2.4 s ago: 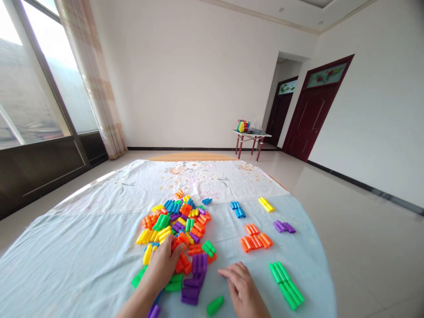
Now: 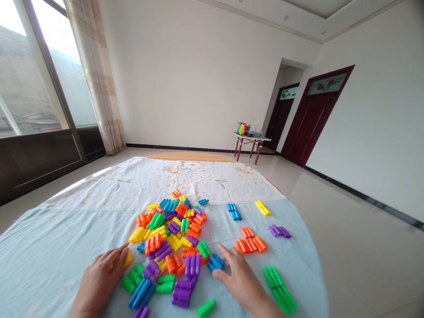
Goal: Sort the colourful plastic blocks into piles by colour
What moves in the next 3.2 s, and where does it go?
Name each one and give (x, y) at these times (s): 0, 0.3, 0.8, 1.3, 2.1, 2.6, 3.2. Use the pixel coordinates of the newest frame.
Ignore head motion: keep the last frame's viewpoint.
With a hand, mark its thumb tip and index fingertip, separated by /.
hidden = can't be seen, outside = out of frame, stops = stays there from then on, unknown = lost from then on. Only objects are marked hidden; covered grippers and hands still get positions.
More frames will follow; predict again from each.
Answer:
small blue block: (215, 262) (216, 254) (244, 206) (237, 207) stops
small purple block: (192, 239) (192, 239) (192, 239) (192, 239) hidden hidden (179, 232)
right hand: (217, 272)/(218, 245) (221, 268)/(215, 244) (243, 210)/(243, 203) (240, 203)/(237, 200) (187, 229)/(178, 222) (171, 235)/(168, 229) (182, 239)/(172, 224)

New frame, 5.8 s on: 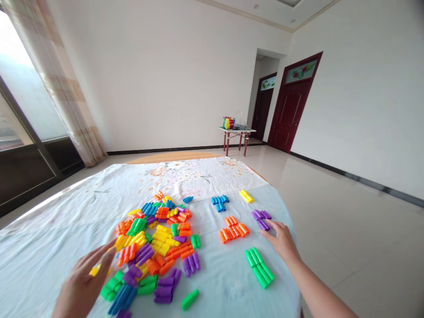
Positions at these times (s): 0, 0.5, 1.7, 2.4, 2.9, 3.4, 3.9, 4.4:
purple three-tube block: (191, 263) (192, 265) (195, 267) (224, 247) (274, 221) (272, 225) stops
left hand: (123, 258)/(125, 249) (192, 274)/(196, 265) (207, 273)/(194, 261) unknown
right hand: (264, 230)/(266, 221) (212, 284)/(202, 275) (208, 286)/(206, 270) (235, 246)/(229, 245) (280, 219)/(277, 219) (275, 219)/(272, 219) (199, 259)/(189, 251) (204, 255)/(190, 239)

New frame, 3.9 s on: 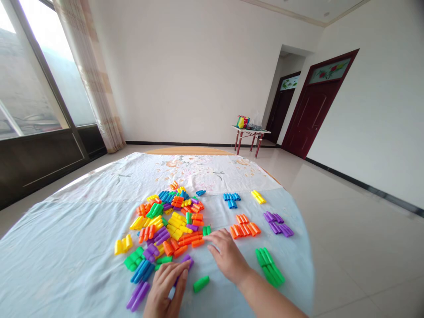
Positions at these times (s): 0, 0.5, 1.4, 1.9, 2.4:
green two-tube block: (207, 231) (206, 233) (217, 258) (265, 281) (261, 275)
right hand: (211, 247)/(202, 238) (214, 245)/(202, 228) (221, 268)/(214, 251) (265, 294)/(268, 284) (263, 290)/(262, 276)

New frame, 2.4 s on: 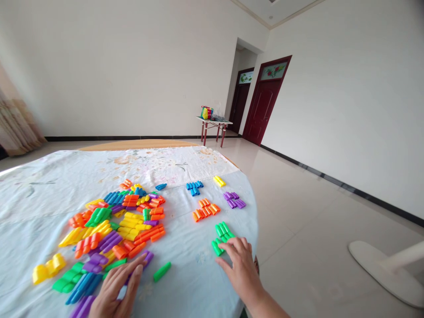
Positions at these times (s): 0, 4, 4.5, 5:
green two-tube block: (218, 247) (213, 237) stops
right hand: (220, 259)/(219, 247) (203, 172)/(205, 167) (239, 202)/(241, 197) (204, 222)/(199, 214)

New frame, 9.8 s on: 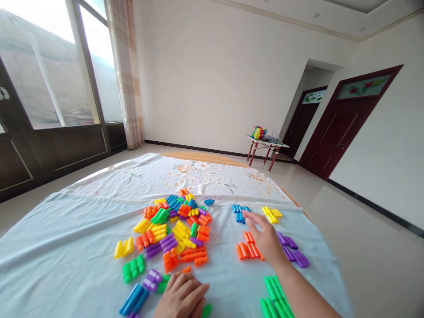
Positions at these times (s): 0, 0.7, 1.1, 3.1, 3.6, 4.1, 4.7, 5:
left hand: (204, 305)/(210, 293) (147, 262)/(153, 249) (154, 237)/(163, 228) unknown
right hand: (253, 215)/(248, 209) (217, 279)/(204, 271) (218, 279)/(204, 271) (293, 224)/(290, 220) (285, 215)/(286, 213) (269, 219)/(264, 210) (196, 266)/(202, 256) (211, 272)/(208, 253)

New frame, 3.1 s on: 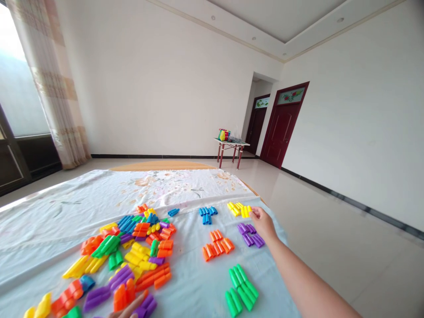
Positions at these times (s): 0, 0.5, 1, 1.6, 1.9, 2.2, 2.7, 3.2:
orange three-tube block: (162, 276) (162, 276) (162, 276) (166, 275) (173, 273) (184, 289) (195, 241) (208, 239)
right hand: (251, 213)/(249, 210) (247, 206)/(248, 204) (231, 214)/(227, 207) (159, 287)/(166, 274) (175, 287)/(172, 268) (192, 299)/(179, 276) (200, 250)/(189, 234) (213, 239)/(202, 235)

